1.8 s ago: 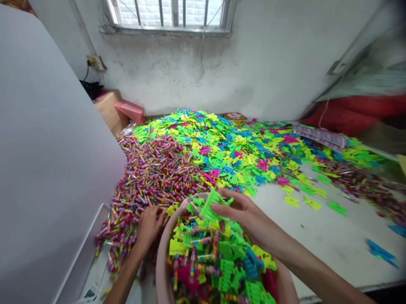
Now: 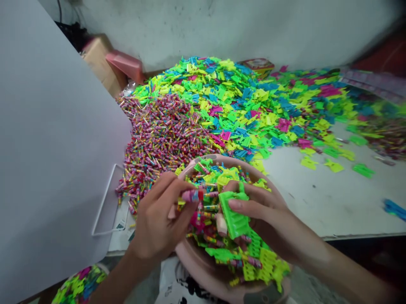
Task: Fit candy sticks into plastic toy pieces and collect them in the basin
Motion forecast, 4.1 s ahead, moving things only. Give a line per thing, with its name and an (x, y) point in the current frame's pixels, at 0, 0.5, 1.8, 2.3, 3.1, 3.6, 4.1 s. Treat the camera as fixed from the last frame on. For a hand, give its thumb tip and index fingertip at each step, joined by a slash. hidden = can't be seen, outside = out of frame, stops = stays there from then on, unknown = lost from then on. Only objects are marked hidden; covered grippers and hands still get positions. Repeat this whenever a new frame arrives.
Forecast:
green plastic toy piece: (235, 213) (229, 209) (220, 201) (220, 198) (204, 202) stops
pink-wrapped candy stick: (192, 196) (204, 197) (204, 194) hidden hidden hidden hidden
left hand: (193, 195)/(198, 195) (201, 201)/(213, 191) (227, 214)/(204, 183) (231, 213)/(209, 190) (184, 172)/(189, 163) (181, 169)/(178, 169) (185, 157)/(183, 155)
right hand: (225, 200)/(224, 198) (219, 202)/(217, 206) (210, 189)/(219, 199) (212, 186)/(221, 196) (233, 158)/(232, 169) (180, 156)/(182, 157) (190, 138)/(195, 145)

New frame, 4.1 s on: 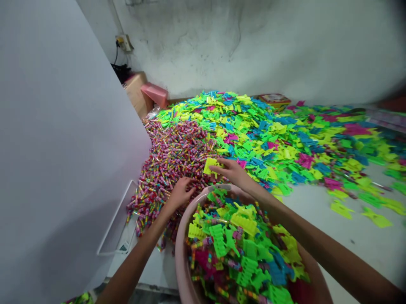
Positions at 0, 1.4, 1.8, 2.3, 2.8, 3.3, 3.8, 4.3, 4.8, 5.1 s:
yellow plastic toy piece: (212, 166) (230, 226) (228, 228) (228, 216) (227, 217) (253, 204) (246, 240) stops
pink-wrapped candy stick: (189, 183) (213, 216) (211, 217) (216, 209) (216, 211) (231, 198) hidden hidden hidden hidden
green plastic toy piece: hidden hidden hidden hidden hidden hidden hidden (224, 156) (230, 187) (238, 197)
pink-wrapped candy stick: hidden hidden hidden hidden hidden hidden hidden (187, 176) (209, 178) (213, 187)
left hand: (199, 182)/(196, 180) (214, 221)/(223, 214) (215, 224)/(219, 217) (235, 236)/(220, 196) (231, 230)/(222, 209) (229, 224)/(227, 195) (198, 173)/(194, 168) (191, 171)/(190, 172) (216, 180)/(217, 175) (219, 192)/(221, 186)
right hand: (208, 167)/(212, 173) (228, 217)/(226, 221) (226, 221)/(223, 221) (226, 206)/(225, 205) (227, 206)/(226, 211) (247, 197)/(245, 196) (231, 167)/(231, 167) (222, 154)/(223, 153) (230, 180)/(231, 173) (232, 189)/(227, 184)

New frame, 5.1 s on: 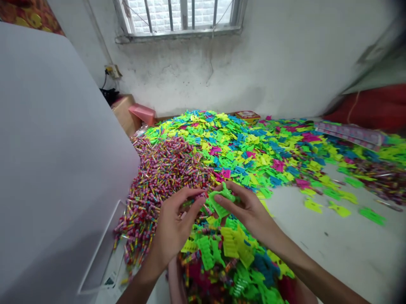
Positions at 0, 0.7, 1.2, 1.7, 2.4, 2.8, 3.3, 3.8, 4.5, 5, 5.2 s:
green plastic toy piece: (220, 202) (221, 207) (219, 224) (226, 221) (236, 217) (235, 217) (230, 225) (218, 212) (232, 211) (226, 251) (226, 251)
pink-wrapped candy stick: (199, 196) (196, 202) (199, 218) (207, 268) (216, 203) (214, 206) (210, 218) (203, 205) hidden hidden hidden
left hand: (203, 199)/(206, 194) (207, 201)/(206, 203) (208, 225)/(205, 231) (195, 264)/(203, 254) (214, 207)/(216, 205) (215, 214)/(220, 205) (208, 228)/(220, 218) (219, 221)/(203, 190) (217, 223)/(215, 208) (207, 181)/(204, 175) (206, 184)/(204, 177)
right hand: (214, 195)/(211, 191) (216, 199)/(221, 204) (229, 227)/(218, 221) unknown

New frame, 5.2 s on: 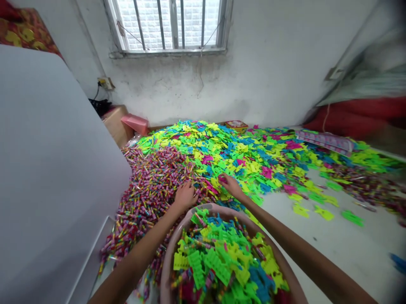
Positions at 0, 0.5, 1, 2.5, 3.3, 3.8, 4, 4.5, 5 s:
magenta plastic toy piece: (223, 180) (220, 186) (215, 214) (214, 232) (224, 234) (224, 238) (223, 240) (221, 244) (220, 248)
pink-wrapped candy stick: hidden hidden (197, 209) (189, 235) (199, 224) (200, 229) (199, 230) (199, 235) (199, 239)
left hand: (199, 194)/(196, 187) (200, 188)/(198, 184) (197, 208)/(199, 206) (203, 234)/(198, 240) (202, 232)/(207, 222) (201, 237)/(208, 226) (199, 239)/(207, 227) (195, 238)/(207, 228) (194, 249)/(205, 235)
right hand: (215, 180)/(215, 176) (220, 184)/(219, 181) (213, 211)/(210, 209) (217, 239)/(204, 233) (217, 234)/(218, 233) (215, 237)/(218, 240) (215, 238)/(221, 246) (213, 242)/(216, 247) (213, 244)/(216, 252)

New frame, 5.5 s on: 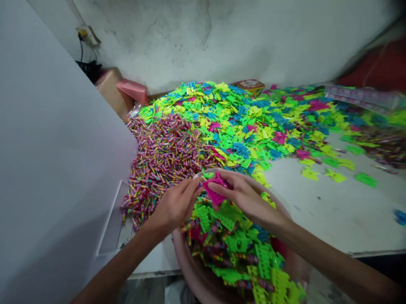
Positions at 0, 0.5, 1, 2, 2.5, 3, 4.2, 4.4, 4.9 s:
magenta plastic toy piece: (216, 189) (208, 170) (203, 152) (235, 185) stops
green plastic toy piece: hidden hidden hidden hidden hidden (210, 141) (221, 164) (221, 166) (221, 174)
pink-wrapped candy stick: hidden hidden hidden hidden hidden hidden (199, 169) (200, 171) (204, 176)
left hand: (200, 190)/(205, 179) (208, 178)/(197, 163) (206, 156)/(199, 154) (197, 151)/(194, 147) (188, 152)/(186, 151) unknown
right hand: (207, 181)/(211, 188) (200, 162)/(207, 165) (199, 144)/(198, 148) (205, 145)/(204, 139) (209, 153)/(209, 147) (206, 143)/(207, 139) (216, 171)/(221, 174) (220, 176)/(219, 174) (223, 184)/(217, 179)

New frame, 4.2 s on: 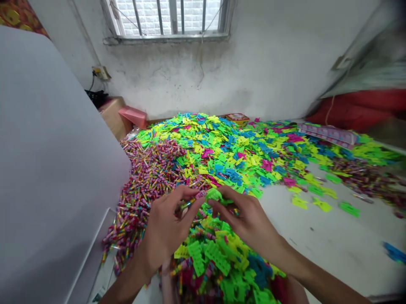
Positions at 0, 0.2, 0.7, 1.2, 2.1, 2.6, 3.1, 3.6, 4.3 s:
green plastic toy piece: (214, 195) (214, 197) (215, 206) (210, 209) hidden hidden hidden hidden hidden
pink-wrapped candy stick: (193, 199) (194, 202) (198, 207) (194, 205) hidden hidden hidden hidden hidden
yellow plastic toy piece: hidden hidden hidden hidden hidden (212, 162) (210, 185) (216, 194) (213, 205)
pink-wrapped candy stick: hidden hidden hidden hidden hidden (172, 186) (191, 185) (192, 201) (196, 206)
left hand: (201, 199)/(199, 198) (202, 203)/(201, 201) (201, 207)/(200, 209) (199, 204)/(197, 205) unknown
right hand: (209, 202)/(214, 206) (213, 207)/(213, 205) (217, 216)/(210, 211) (210, 211)/(206, 210) (202, 174)/(202, 168) (208, 158)/(208, 156) (207, 184)/(212, 179) (211, 194)/(212, 192) (210, 200)/(214, 203)

